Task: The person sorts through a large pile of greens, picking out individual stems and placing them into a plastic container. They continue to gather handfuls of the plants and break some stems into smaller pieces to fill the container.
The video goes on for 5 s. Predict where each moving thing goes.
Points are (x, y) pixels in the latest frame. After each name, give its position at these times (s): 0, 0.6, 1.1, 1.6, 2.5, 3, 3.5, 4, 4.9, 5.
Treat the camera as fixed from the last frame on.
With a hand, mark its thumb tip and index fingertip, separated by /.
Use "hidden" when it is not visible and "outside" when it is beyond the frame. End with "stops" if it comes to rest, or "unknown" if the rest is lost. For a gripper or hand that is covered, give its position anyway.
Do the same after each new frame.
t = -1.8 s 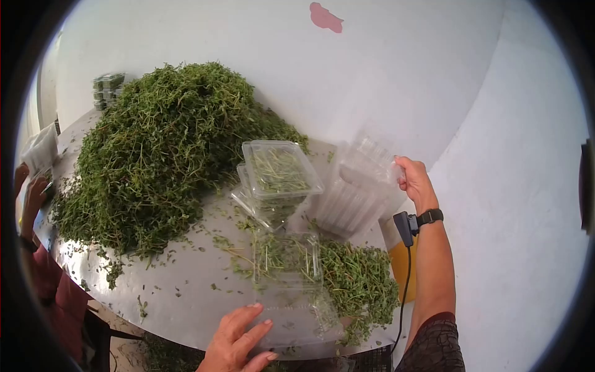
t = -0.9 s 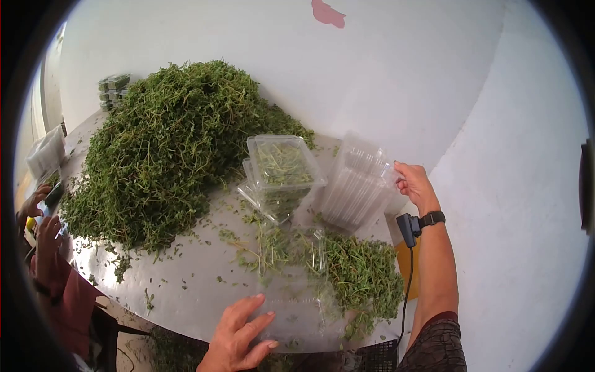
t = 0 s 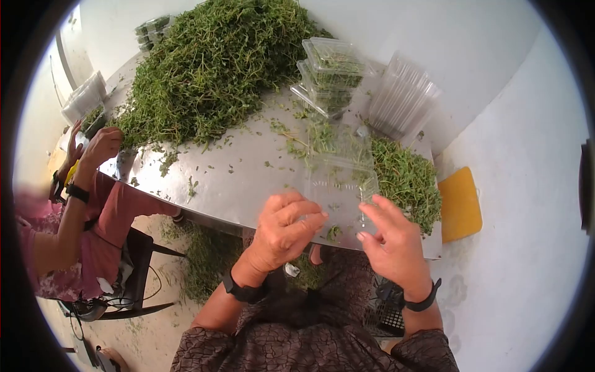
clear plastic clamshell container: (338, 179) (308, 186) (281, 177) (279, 171) stops
long leafy bunch of green stems: hidden hidden hidden hidden hidden hidden hidden hidden (445, 147) (424, 160)
left hand: (310, 228)/(323, 216) (273, 218)/(277, 191) (261, 216)/(275, 196) (252, 196)/(261, 180) (253, 209)/(261, 186) (254, 210)/(262, 187) (254, 212)/(261, 189) (262, 218)/(270, 197) (275, 211)/(284, 188) (277, 213)/(286, 190)
right hand: (362, 236)/(362, 209) (375, 222)/(376, 213) (354, 223)/(362, 201) (349, 233)/(351, 227) (409, 155)/(410, 150) (430, 142)/(426, 138) (401, 173)/(413, 156) (385, 196)/(396, 169) (454, 145)/(451, 142) (451, 144)/(449, 141)

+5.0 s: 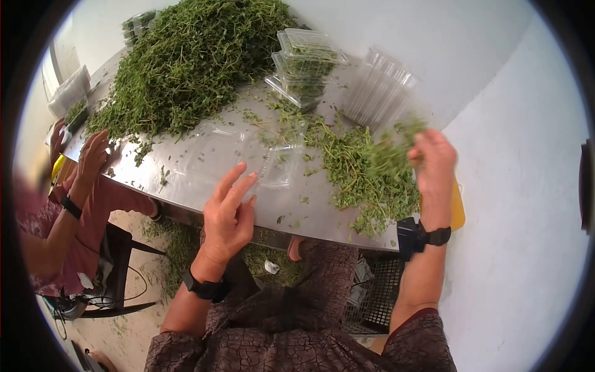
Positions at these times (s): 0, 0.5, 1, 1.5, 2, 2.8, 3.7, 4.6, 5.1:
clear plastic clamshell container: (247, 157) (247, 157) (247, 157) (247, 157) (247, 157) (249, 152) (248, 143) (248, 144) (251, 149)
long leafy bunch of green stems: (400, 149) (427, 114) (407, 110) (289, 154) (277, 157) (262, 170) stops
left hand: (245, 201)/(253, 176) (252, 202)/(268, 181) (259, 209)/(276, 186) (259, 213)/(273, 188) (262, 211)/(264, 193) (240, 195)/(237, 184) (253, 210)/(249, 190) (248, 210)/(247, 188) (242, 207)/(237, 182)
right hand: (427, 131)/(425, 128) (448, 114)/(443, 111) (421, 116)/(416, 113) (301, 165)/(303, 156) (298, 187)/(294, 174) (308, 188)/(315, 168) (284, 174)/(287, 152) (269, 163)/(277, 152) (304, 165)/(309, 146)

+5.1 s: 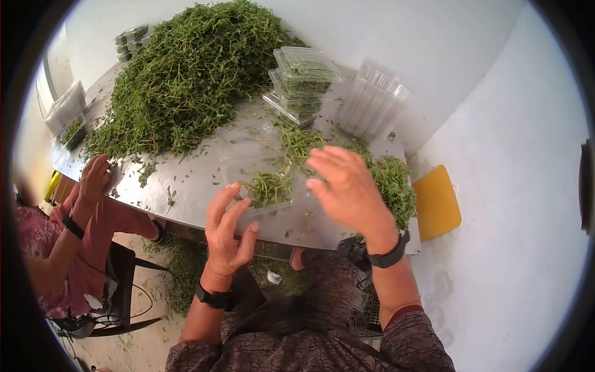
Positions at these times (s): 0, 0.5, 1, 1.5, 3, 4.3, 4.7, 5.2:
leafy green sprig: hidden hidden (388, 169) (383, 167) (262, 189) (265, 190) hidden hidden
left hand: (251, 224)/(246, 201) (248, 223)/(244, 205) (246, 224)/(243, 206) (246, 224)/(241, 205) (254, 227)/(247, 198) (260, 205)/(250, 204) (242, 206)/(246, 193) (230, 224)/(228, 190)
right hand: (309, 182)/(312, 164) (379, 189)/(387, 183) (397, 168)/(395, 167) (396, 161)/(390, 158) (273, 223)/(273, 210) (279, 228)/(274, 208) (287, 222)/(282, 198) (321, 227)/(321, 205)

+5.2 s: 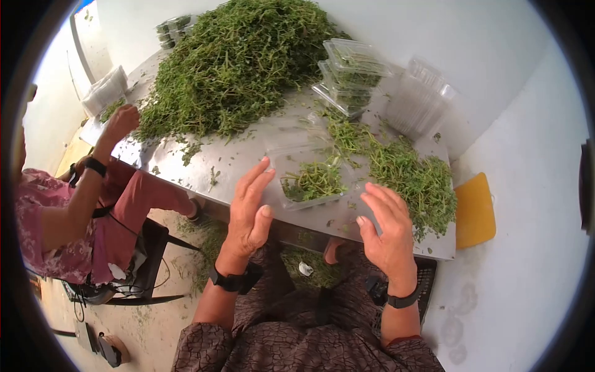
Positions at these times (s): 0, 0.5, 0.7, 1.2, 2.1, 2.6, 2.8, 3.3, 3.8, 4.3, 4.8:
leafy green sprig: hidden hidden hidden hidden hidden hidden hidden (403, 206) (409, 189) (316, 173) hidden
left hand: (273, 207)/(274, 173) (264, 197)/(259, 168) (262, 197)/(258, 168) (263, 197)/(262, 173) (267, 198)/(266, 181) stops
right hand: (362, 220)/(365, 197) (357, 234)/(360, 222) (394, 221)/(403, 209) (421, 200)/(425, 206) (418, 196)/(424, 202) (408, 206)/(413, 210) (413, 203)/(418, 198) (409, 202)/(410, 204) (418, 181)/(417, 180) (333, 168)/(335, 155) (395, 213)/(402, 203)

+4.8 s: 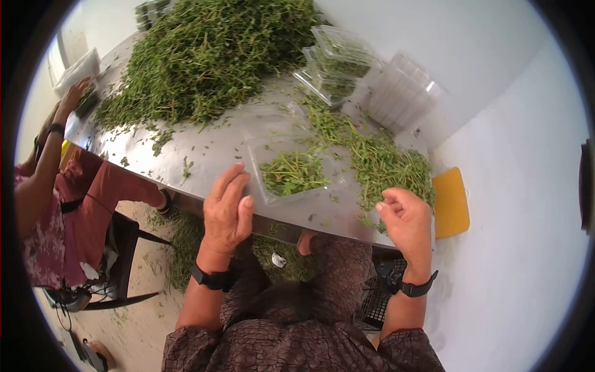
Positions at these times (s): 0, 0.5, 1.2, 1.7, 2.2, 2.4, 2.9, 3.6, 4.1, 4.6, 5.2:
small green stem: hidden hidden (363, 209) (376, 172) hidden hidden hidden hidden hidden hidden hidden
left hand: (250, 194)/(246, 175) (249, 193)/(245, 176) (251, 194)/(247, 176) (252, 196)/(248, 178) (253, 198)/(246, 175) (253, 206)/(247, 180) (299, 232)/(292, 185) (309, 205)/(291, 174) (307, 229)/(296, 184) (303, 227)/(299, 194) (297, 228)/(300, 197)
right hand: (378, 207)/(385, 197) (391, 227)/(390, 217) (367, 216)/(367, 208) (384, 175)/(384, 168) (314, 204)/(311, 187) (315, 204)/(310, 194) (315, 214)/(312, 203) (317, 214)/(313, 204) (359, 210)/(365, 180) (341, 211)/(331, 185) (343, 218)/(333, 190)

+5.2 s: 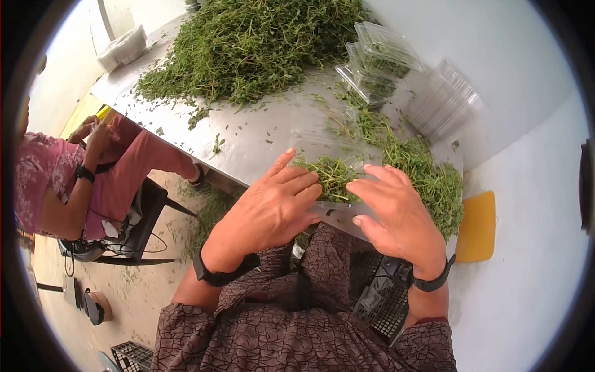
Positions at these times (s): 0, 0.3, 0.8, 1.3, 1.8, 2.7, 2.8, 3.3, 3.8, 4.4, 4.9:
leafy green sprig: hidden hidden hidden hidden (434, 186) (341, 154) (322, 155) (320, 163) hidden hidden hidden
left hand: (313, 220)/(321, 189) (307, 218)/(316, 186) (309, 222)/(316, 192) (298, 206)/(316, 192) (287, 194)/(303, 181) (274, 195)/(273, 170) (274, 194)/(273, 168) (277, 192)/(276, 164) (294, 183)/(295, 166) (280, 179)/(283, 165) (259, 180)/(267, 167)
right hand: (360, 218)/(354, 188) (346, 230)/(340, 198) (338, 230)/(341, 200) (440, 192)/(437, 173) (440, 193)/(439, 194) (359, 162)/(357, 151) (340, 163)/(339, 155) (368, 156)/(366, 141) (441, 185)/(445, 174) (431, 167)/(430, 149) (449, 155)/(446, 147)

